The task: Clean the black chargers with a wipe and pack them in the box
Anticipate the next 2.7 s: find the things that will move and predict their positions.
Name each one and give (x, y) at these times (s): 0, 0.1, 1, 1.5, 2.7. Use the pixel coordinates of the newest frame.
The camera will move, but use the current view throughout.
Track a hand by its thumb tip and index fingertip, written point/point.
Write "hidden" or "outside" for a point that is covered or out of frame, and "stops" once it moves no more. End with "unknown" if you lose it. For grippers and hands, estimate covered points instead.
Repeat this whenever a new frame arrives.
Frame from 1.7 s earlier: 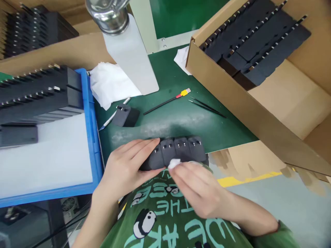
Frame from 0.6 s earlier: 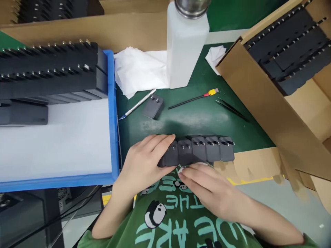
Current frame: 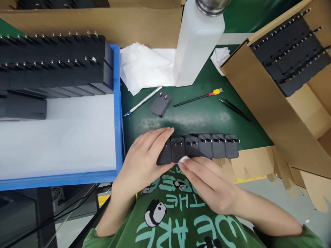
first group of three black chargers: (178, 149) (178, 150) (177, 149) (188, 149) (175, 149)
small white wipe: (184, 161) (185, 163) (224, 154) (240, 150) (209, 163)
left hand: (174, 157)/(175, 131) (173, 157)/(173, 133) (183, 162)/(182, 132) (186, 157)/(189, 135) (169, 158)/(168, 134)
right hand: (195, 175)/(180, 165) (194, 174)/(178, 167) (237, 166)/(229, 158) (245, 165)/(244, 154) (218, 169)/(204, 163)

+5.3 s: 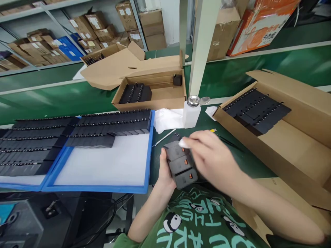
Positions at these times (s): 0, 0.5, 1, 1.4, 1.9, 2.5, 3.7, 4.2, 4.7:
first group of three black chargers: (180, 164) (174, 162) (171, 157) (169, 161) (167, 161) (178, 163) (287, 121) (289, 121) (288, 127)
second group of three black chargers: (219, 173) (219, 173) (219, 173) (219, 173) (219, 173) (219, 173) (219, 173) (212, 171) (197, 163)
small white wipe: (184, 143) (195, 144) (182, 166) (210, 147) (207, 151) stops
left hand: (162, 144)/(180, 148) (156, 142)/(177, 146) (155, 139)/(175, 146) (151, 141)/(173, 146) (145, 143)/(169, 145) (162, 142)/(185, 151) (190, 157)/(190, 150) (224, 188)/(223, 159) (209, 168)/(197, 150)
right hand: (196, 143)/(184, 143) (195, 156)/(184, 153) (191, 167)/(178, 161) (217, 148)/(208, 145) (212, 152)/(202, 142) (186, 184)/(183, 133) (290, 121)/(298, 115) (279, 126)/(294, 118) (244, 166)/(237, 154)

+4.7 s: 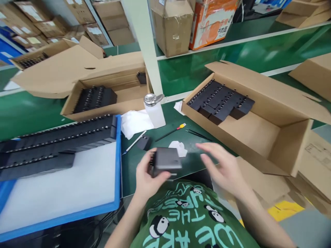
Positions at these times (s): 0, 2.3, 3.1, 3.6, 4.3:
second group of three black chargers: (165, 163) hidden (138, 166) (143, 158) (140, 165)
small white wipe: (178, 148) (134, 175) (163, 170) (135, 177) (181, 152)
right hand: (203, 157)/(196, 147) (154, 179)/(141, 177) (160, 164)/(150, 165) (153, 193)/(140, 193) (181, 153)/(170, 154)

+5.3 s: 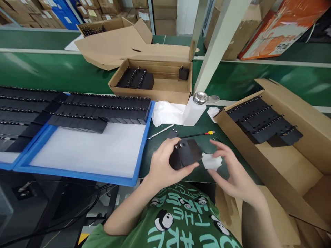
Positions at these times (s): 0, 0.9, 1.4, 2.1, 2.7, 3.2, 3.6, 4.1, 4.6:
second group of three black chargers: (185, 154) (196, 173) (196, 178) (311, 159) (280, 155) (275, 146) (275, 144) (276, 147) (276, 147)
long row of black chargers: (77, 123) (77, 123) (77, 123) hidden hidden hidden hidden hidden (70, 127)
left hand: (195, 162)/(183, 142) (128, 198)/(170, 151) (150, 160)/(178, 147) (317, 128)/(316, 143) (295, 157)/(285, 148) (273, 157)/(271, 148) (269, 147)/(265, 137) (181, 109)/(163, 114) (54, 120)/(49, 117)
right hand: (209, 170)/(209, 158) (191, 187)/(196, 156) (203, 200)/(198, 161) (308, 169)/(305, 150) (284, 157)/(281, 151) (280, 150)/(281, 141) (286, 151)/(284, 148) unknown

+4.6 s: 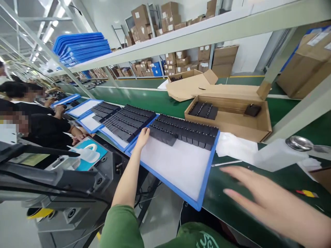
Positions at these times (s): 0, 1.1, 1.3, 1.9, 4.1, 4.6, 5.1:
small white wipe: (327, 246) (327, 246) (327, 246) (327, 246) hidden outside (317, 196)
long row of black chargers: (161, 136) (217, 177) (274, 246) (172, 160) stops
left hand: (152, 129)/(150, 127) (205, 176)/(203, 159) (237, 226)/(245, 209) (168, 161)/(171, 151) unknown

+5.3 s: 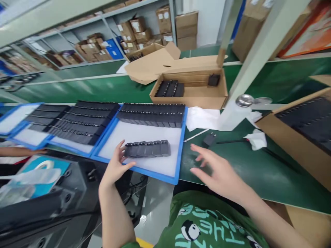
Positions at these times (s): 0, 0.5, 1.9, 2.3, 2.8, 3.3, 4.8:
small white wipe: (257, 140) (257, 140) (259, 115) (255, 115) stops
long row of black chargers: (147, 149) (147, 155) (236, 171) stops
left hand: (135, 156)/(124, 141) (141, 158)/(136, 147) (210, 152)/(209, 137) (199, 119)/(198, 115) (196, 129)/(196, 123) (195, 129)/(197, 123) (193, 129)/(195, 123)
right hand: (198, 163)/(194, 143) (161, 167)/(163, 148) (263, 123)/(261, 113) (285, 145)/(284, 132) (302, 154)/(299, 144) (301, 157)/(297, 148) (299, 161)/(294, 152)

